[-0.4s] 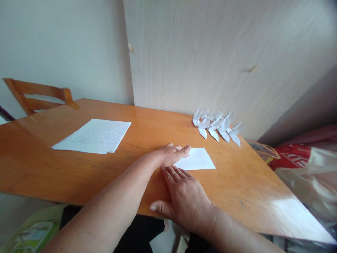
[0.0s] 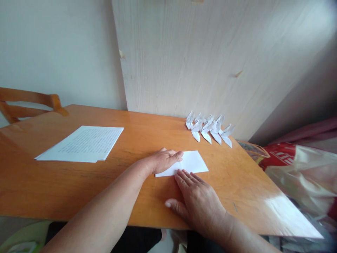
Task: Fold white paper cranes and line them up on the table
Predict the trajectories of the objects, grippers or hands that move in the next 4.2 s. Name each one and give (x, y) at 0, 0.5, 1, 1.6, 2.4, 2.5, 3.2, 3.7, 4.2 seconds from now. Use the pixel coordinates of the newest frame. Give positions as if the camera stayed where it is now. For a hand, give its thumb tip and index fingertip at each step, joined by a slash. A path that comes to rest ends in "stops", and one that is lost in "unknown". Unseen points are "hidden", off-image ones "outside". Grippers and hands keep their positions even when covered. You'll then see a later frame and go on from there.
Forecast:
white folded paper sheet: (182, 163) (182, 164) (183, 163) (182, 163) (179, 163) (179, 164) (180, 164) (181, 160) (181, 152)
left hand: (183, 153)/(183, 162) (184, 156)/(183, 159) (184, 168)/(184, 161) (175, 178)/(178, 157) (166, 174)/(167, 148) (171, 176)/(171, 149) (172, 181)/(176, 157) (171, 171)/(176, 156) (175, 157)/(177, 153)
right hand: (168, 202)/(176, 175) (202, 184)/(203, 174) (193, 156)/(190, 154) (189, 160)/(186, 157) (193, 158)/(188, 152) (194, 156)/(190, 150) (190, 171)/(186, 151) (191, 178)/(186, 151) (196, 157)/(189, 155)

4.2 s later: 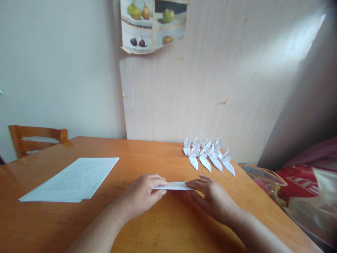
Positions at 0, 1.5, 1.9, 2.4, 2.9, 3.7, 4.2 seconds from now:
white folded paper sheet: (175, 186) (177, 206) (171, 212) stops
left hand: (167, 193)/(171, 187) (171, 207)/(174, 200) (173, 207)/(176, 196) (171, 206)/(174, 195) (171, 207)/(176, 195) (171, 206)/(176, 195) (171, 206)/(175, 191)
right hand: (192, 192)/(185, 189) (191, 188)/(191, 194) (186, 212)/(180, 213) (186, 214)/(183, 221) (186, 216)/(185, 222) (188, 222)/(186, 227) (189, 222)/(188, 228)

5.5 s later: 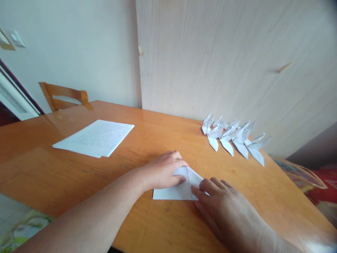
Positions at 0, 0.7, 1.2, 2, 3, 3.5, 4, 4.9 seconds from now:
white folded paper sheet: (183, 186) (183, 186) (186, 186) (189, 184) (192, 187) (191, 186) (194, 185) (195, 185)
left hand: (183, 180)/(190, 170) (184, 179)/(192, 171) (192, 184)/(189, 174) (194, 188)/(187, 174) stops
right hand: (202, 201)/(198, 200) (199, 202)/(195, 197) (199, 208)/(194, 198) (204, 189)/(194, 170) (203, 161)/(200, 168) (195, 168)/(197, 175) stops

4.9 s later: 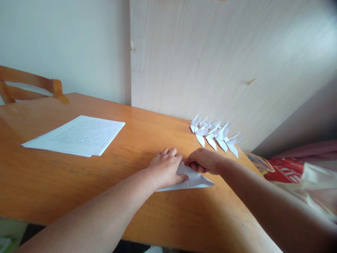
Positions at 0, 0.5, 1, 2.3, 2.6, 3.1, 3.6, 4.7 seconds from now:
right hand: (187, 164)/(190, 166) (195, 170)/(198, 175) (204, 176)/(209, 180) (217, 178)/(218, 185) (211, 180)/(217, 185) (207, 176)/(212, 182) (198, 171)/(202, 175) (182, 159)/(187, 161)

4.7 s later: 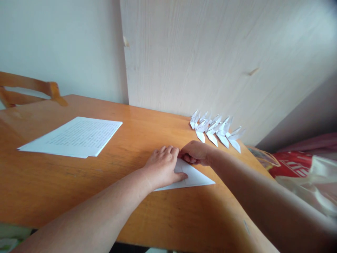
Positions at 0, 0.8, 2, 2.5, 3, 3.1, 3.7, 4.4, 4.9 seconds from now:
white folded paper sheet: (186, 175) (186, 175) (180, 176) (175, 173) (174, 175) (175, 176) (174, 179) (175, 179) (177, 176)
left hand: (186, 177)/(178, 157) (186, 175)/(182, 161) (183, 168)/(180, 159) (169, 157)/(168, 155) (172, 167)/(167, 160) (171, 166)/(167, 160) (168, 159)/(171, 159) (169, 161)/(171, 160) (175, 157)/(173, 158)
right hand: (181, 157)/(186, 158) (203, 172)/(206, 177) (192, 150)/(189, 155) (193, 156)/(193, 161) (191, 159)/(190, 165) (191, 159)/(191, 164) (190, 160)/(190, 163) (190, 183)/(187, 169) (198, 165)/(191, 164)

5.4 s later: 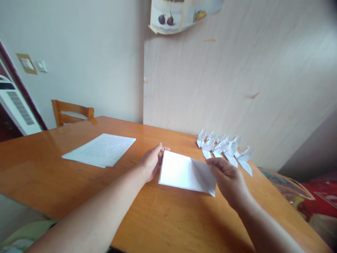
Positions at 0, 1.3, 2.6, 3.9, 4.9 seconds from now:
white folded paper sheet: (187, 173) (187, 182) (177, 195) stops
left hand: (165, 145)/(171, 153) (177, 171)/(177, 169) (178, 182)/(179, 178) stops
right hand: (210, 166)/(207, 164) (211, 159)/(201, 166) (192, 190)/(187, 194) (194, 202)/(194, 212) (194, 209)/(191, 218)

